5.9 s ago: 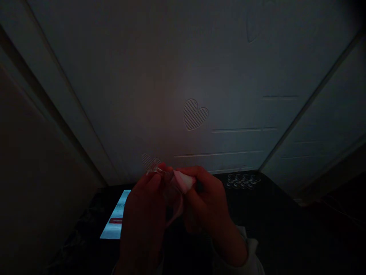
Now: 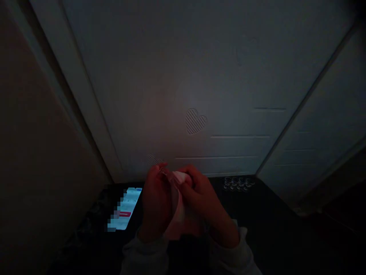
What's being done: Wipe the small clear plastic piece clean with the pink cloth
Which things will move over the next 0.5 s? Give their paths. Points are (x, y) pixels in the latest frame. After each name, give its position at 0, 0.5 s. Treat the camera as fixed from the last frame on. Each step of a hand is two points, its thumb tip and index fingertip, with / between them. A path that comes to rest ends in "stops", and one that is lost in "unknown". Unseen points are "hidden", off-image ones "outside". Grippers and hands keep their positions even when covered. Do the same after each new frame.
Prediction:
small clear plastic piece: (168, 175) (179, 205)
pink cloth: (180, 206) (186, 228)
left hand: (161, 164)/(166, 165) (174, 204)/(175, 199)
right hand: (177, 181)/(174, 179) (189, 208)/(188, 212)

